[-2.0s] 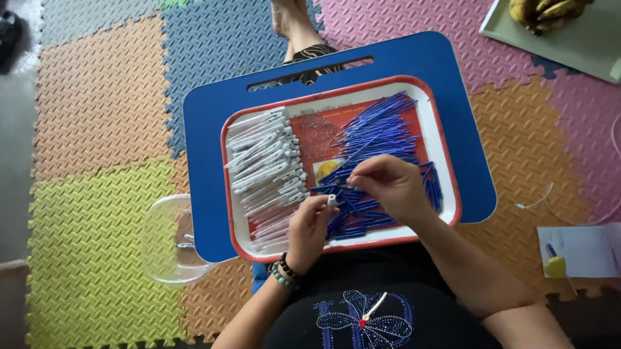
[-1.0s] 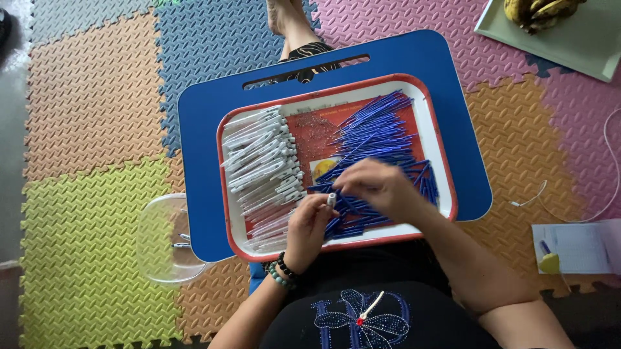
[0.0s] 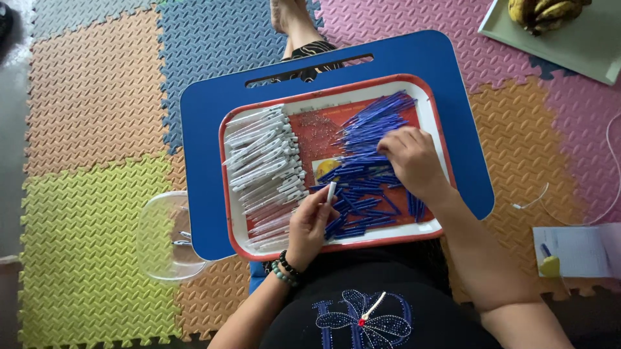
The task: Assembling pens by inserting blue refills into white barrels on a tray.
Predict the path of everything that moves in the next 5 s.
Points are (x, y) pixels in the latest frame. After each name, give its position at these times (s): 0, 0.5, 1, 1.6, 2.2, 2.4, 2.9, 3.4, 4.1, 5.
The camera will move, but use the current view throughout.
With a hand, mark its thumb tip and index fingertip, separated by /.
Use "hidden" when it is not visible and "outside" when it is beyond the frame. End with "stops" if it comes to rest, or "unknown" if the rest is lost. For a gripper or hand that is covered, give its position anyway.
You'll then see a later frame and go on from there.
white pen barrel: (330, 197) (333, 196) (339, 200) (314, 201) (334, 211) (337, 209) (337, 207) (343, 212) (339, 218) (350, 203)
thin blue ink refill: (369, 155) (358, 171) (351, 175) hidden hidden hidden hidden hidden hidden hidden
short blue pen plunger: hidden hidden hidden hidden (344, 181) (341, 186) (341, 189) (345, 186) (352, 182) (366, 163)
left hand: (327, 205)/(329, 187) (326, 205)/(331, 187) (333, 210)/(339, 190) (310, 206)/(298, 176) (332, 215)/(327, 184) (337, 217)/(337, 190) (334, 217)/(337, 189) (337, 222)/(347, 196) (336, 223)/(345, 207) (341, 222)/(350, 210)
right hand: (380, 150)/(379, 146) (385, 153)/(378, 156) (367, 154)/(359, 159) (349, 206)/(349, 196) (349, 189)/(342, 178) (350, 195)/(344, 187) (351, 193)/(345, 188) (352, 200)/(347, 190) (348, 195)/(338, 162) (362, 177)/(356, 150)

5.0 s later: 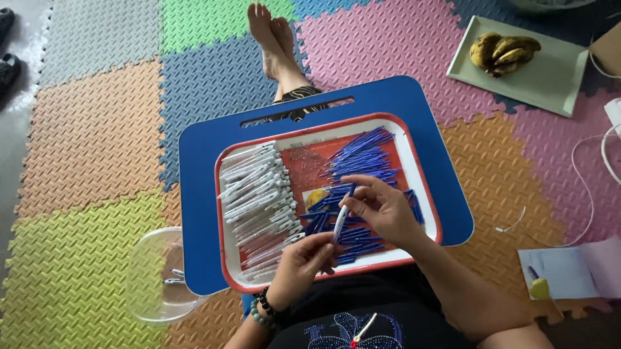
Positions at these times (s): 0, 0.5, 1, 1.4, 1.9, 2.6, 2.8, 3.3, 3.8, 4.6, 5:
right hand: (348, 204)/(342, 180) (349, 204)/(342, 181) (349, 205)/(343, 182) (350, 204)/(343, 182) (346, 207)/(339, 186) (349, 205)/(343, 192) (353, 199)/(342, 193) (350, 191)/(337, 196) (351, 192)/(342, 200) (343, 197)/(363, 220) (339, 196)/(351, 222)

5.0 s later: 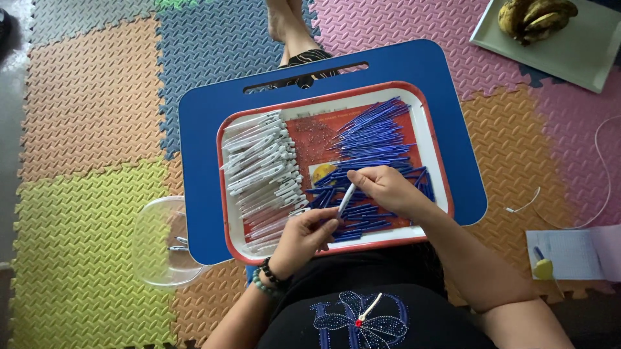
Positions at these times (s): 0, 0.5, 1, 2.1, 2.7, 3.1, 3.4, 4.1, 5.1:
white pen barrel: (343, 206) (158, 215) (177, 250) stops
white pen barrel: hidden hidden hidden hidden (274, 200) (257, 202) (295, 201) (336, 217) (340, 216)
left hand: (337, 222)/(340, 209) (159, 238)/(156, 227) (271, 207)/(273, 203) (262, 211)/(268, 201) (263, 210)/(268, 202) (257, 209)/(255, 200) (301, 209)/(297, 196) (336, 227)/(337, 207) (340, 227)/(341, 208)
right hand: (348, 172)/(359, 199) (327, 172)/(329, 168) (314, 172)/(319, 176) (313, 188)/(314, 181) (329, 182)/(323, 172) (431, 148)/(430, 144) (426, 155)/(426, 151) (334, 203)/(332, 197) (344, 209)/(341, 203)

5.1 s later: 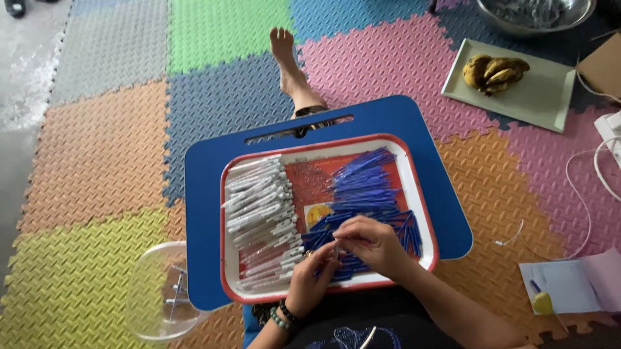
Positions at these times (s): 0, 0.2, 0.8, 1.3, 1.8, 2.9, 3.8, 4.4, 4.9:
white pen barrel: (336, 252) (335, 252) (328, 247) (329, 246) (328, 247) (325, 237) (336, 241) (325, 243) (326, 243)
left hand: (336, 263)/(336, 243) (335, 262)/(335, 245) (330, 261)/(325, 241) (332, 260)/(328, 240) (332, 260)/(328, 242) (327, 254)/(321, 234) (329, 258)/(332, 236) (324, 256)/(320, 232) (326, 255)/(322, 232)
right hand: (338, 242)/(335, 237) (342, 247)/(332, 237) (348, 254)/(347, 251) (347, 254)/(348, 249) (346, 258)/(347, 252) (374, 210)/(372, 209) (348, 191)/(346, 179) (352, 237)/(353, 234) (352, 228)/(347, 223)

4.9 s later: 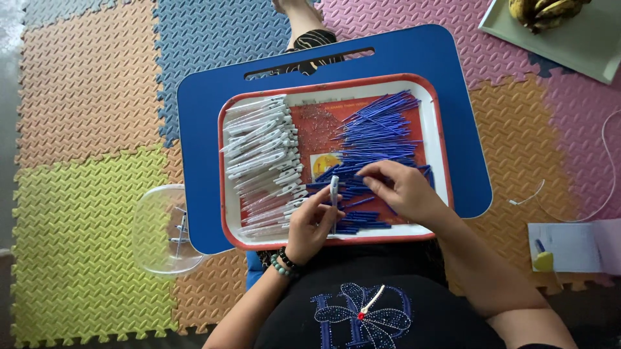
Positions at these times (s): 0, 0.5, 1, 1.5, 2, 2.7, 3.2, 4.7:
short blue pen plunger: (361, 178) (347, 174) (354, 168) (346, 172) (343, 172) hidden hidden hidden
right hand: (364, 181)/(359, 176) (354, 176)/(347, 174) (351, 174)/(349, 158) (346, 162)/(344, 148) (343, 164)/(344, 154) (339, 167)/(338, 170) (337, 172)/(336, 174) (345, 151)/(349, 164)

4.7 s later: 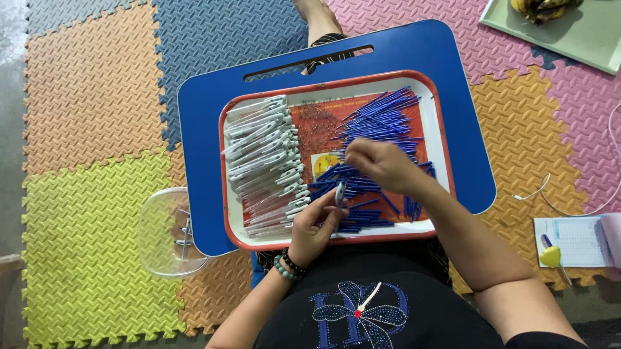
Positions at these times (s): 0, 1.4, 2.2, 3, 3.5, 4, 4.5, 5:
white pen barrel: hidden hidden (207, 189) (328, 195) (332, 196) (336, 200) (337, 196) (347, 198)
left hand: (339, 211)/(338, 188) (279, 203)/(277, 196) (212, 200)/(207, 197) (321, 206)/(330, 198) (324, 206)/(333, 199) (333, 207)/(340, 198) (334, 204)/(341, 196) (342, 209)/(348, 200)
right hand: (345, 152)/(349, 164) (343, 175)/(340, 172) (429, 127)/(432, 117) (335, 183)/(334, 171) (342, 184)/(337, 179) (389, 149)/(393, 145) (401, 146)/(397, 147) (386, 146)/(384, 144)

